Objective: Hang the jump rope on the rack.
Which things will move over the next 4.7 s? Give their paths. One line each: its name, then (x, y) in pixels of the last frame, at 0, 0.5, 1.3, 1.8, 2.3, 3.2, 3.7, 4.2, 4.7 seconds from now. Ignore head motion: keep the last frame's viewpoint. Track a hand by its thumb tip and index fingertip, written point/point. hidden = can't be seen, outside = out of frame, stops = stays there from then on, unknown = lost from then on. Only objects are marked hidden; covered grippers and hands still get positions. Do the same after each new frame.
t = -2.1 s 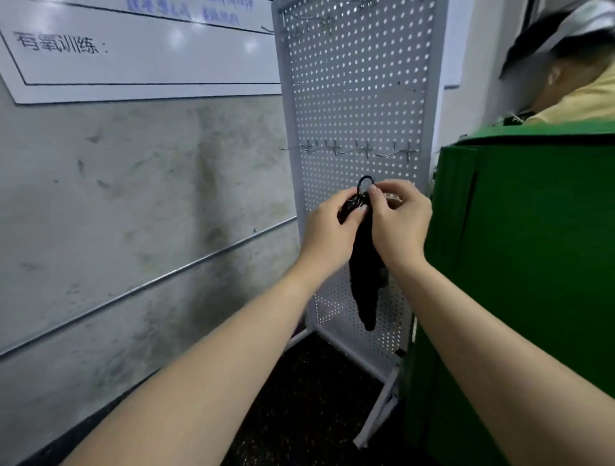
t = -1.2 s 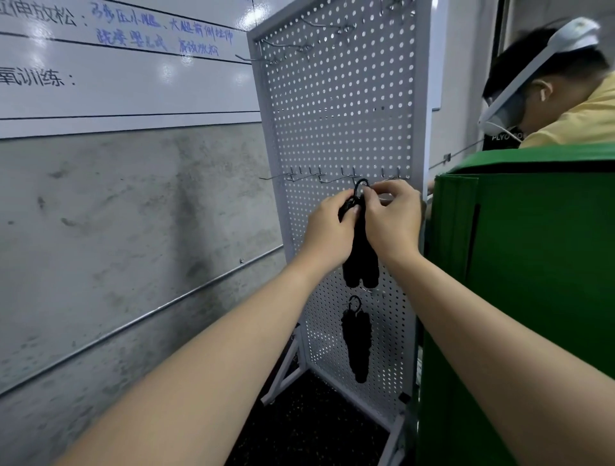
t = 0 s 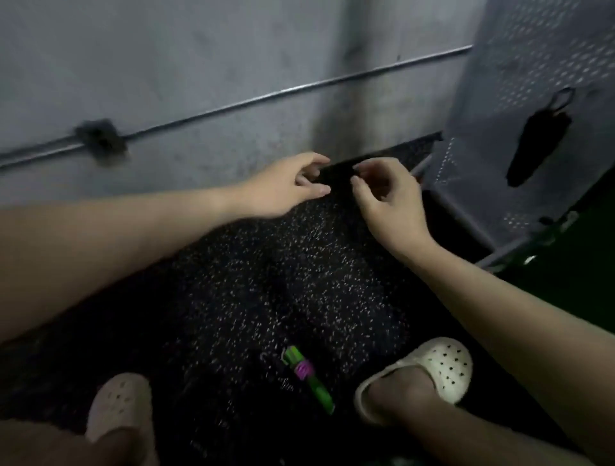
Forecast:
black jump rope with ribbed handles: hidden (230, 459) (242, 395) (316, 257) (507, 76) outside outside outside outside
left hand: (321, 200)/(322, 174) (230, 357)/(235, 352) (225, 333)/(230, 341) (306, 179)/(317, 191) outside outside unknown
right hand: (348, 190)/(349, 182) (224, 401)/(236, 395) (225, 367)/(238, 365) (319, 214)/(318, 204) outside unknown

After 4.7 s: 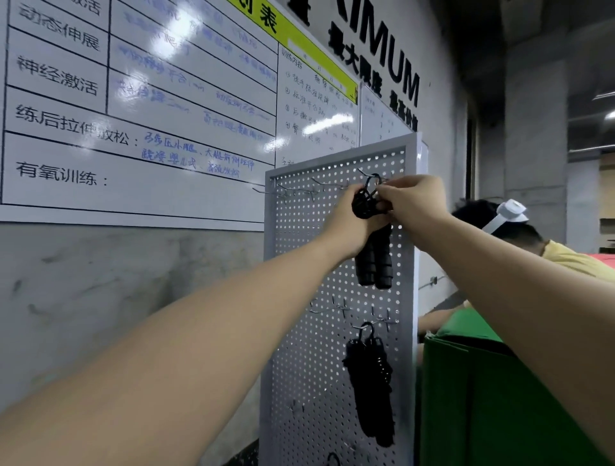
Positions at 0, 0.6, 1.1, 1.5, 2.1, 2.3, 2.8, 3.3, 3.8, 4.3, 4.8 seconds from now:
small black jump rope: hidden hidden hidden hidden hidden hidden hidden outside outside outside (267, 456)
left hand: (395, 220)/(368, 192) (244, 285)/(215, 243) unknown
right hand: (379, 191)/(378, 191) (258, 302)/(265, 308) unknown

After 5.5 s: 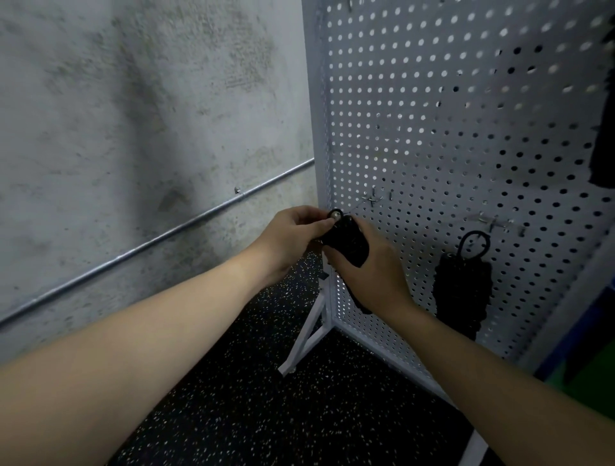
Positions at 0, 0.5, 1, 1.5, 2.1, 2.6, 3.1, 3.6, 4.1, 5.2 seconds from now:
small black jump rope: (350, 252) (357, 251) (364, 246) (357, 253) stops
left hand: (329, 223)/(332, 222) (343, 219)/(346, 220) (349, 217)/(348, 212) (263, 324)/(273, 304) unknown
right hand: (328, 244)/(339, 225) (340, 238)/(353, 226) (347, 237)/(363, 223) (317, 382)/(324, 369) unknown

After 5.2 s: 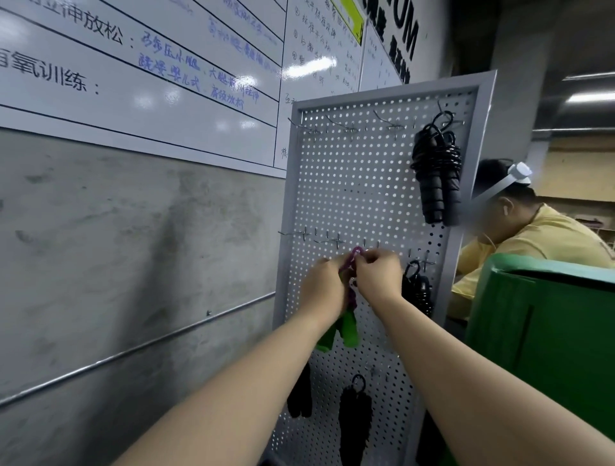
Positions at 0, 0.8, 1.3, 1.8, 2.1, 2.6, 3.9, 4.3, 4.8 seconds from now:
green-handled jump rope with pink cord: (344, 309) (343, 299) (343, 299) (342, 295) (353, 300) (368, 304) hidden hidden hidden
left hand: (351, 263)/(362, 264) (341, 255)/(351, 250) (342, 257)/(350, 255) (344, 257)/(350, 254) (356, 265)/(362, 262) (340, 302)/(335, 284) unknown
right hand: (359, 253)/(354, 260) (357, 246)/(358, 253) (352, 243)/(353, 251) (357, 241)/(357, 252) (372, 263)/(371, 263) (365, 287)/(357, 285) unknown

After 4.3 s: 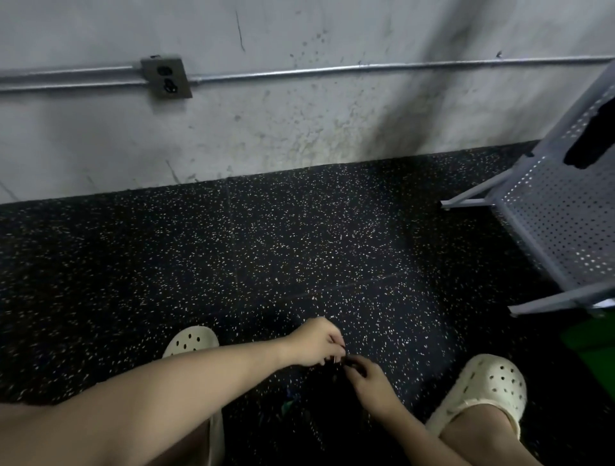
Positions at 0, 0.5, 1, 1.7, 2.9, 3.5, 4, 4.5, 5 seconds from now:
slim black jump rope: (340, 380) (430, 245) (568, 149) outside outside outside stops
left hand: (339, 351)/(337, 354) (449, 206)/(452, 208) outside outside outside outside (537, 111)/(520, 73) (345, 257)/(339, 225) (316, 377)/(289, 371)
right hand: (346, 372)/(338, 365) (447, 221)/(439, 216) outside outside outside outside (547, 107)/(540, 109) (346, 271)/(343, 268) (338, 391)/(354, 343)

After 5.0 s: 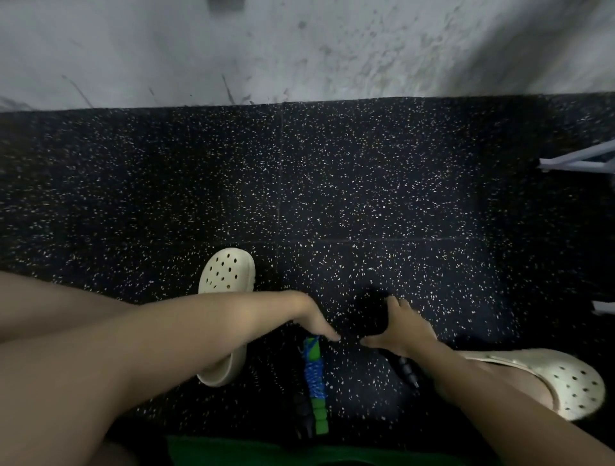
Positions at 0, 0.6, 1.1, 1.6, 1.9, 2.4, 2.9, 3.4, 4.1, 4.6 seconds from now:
black foam-handled jump rope: (301, 394) (301, 392) (295, 387) (417, 263) (441, 230) (478, 219) outside hidden hidden hidden
green-handled jump rope with blue cord: (315, 382) (318, 382) (321, 360) (433, 263) (446, 253) (457, 261) (449, 261) (449, 261) hidden hidden
black bundled jump rope: (392, 346) (338, 392) (337, 376) (448, 290) (466, 265) (489, 270) (484, 272) (484, 272) hidden hidden
left hand: (341, 324)/(316, 311) (325, 343)/(290, 355) (296, 382)/(298, 378) (421, 250)/(410, 251) (447, 218)/(430, 224) (466, 226)/(445, 221) (613, 174)/(601, 122) unknown
right hand: (361, 342)/(388, 300) (316, 384)/(329, 355) (314, 396)/(333, 355) (433, 266)/(442, 260) (453, 238)/(466, 238) (483, 249)/(509, 244) outside outside unknown

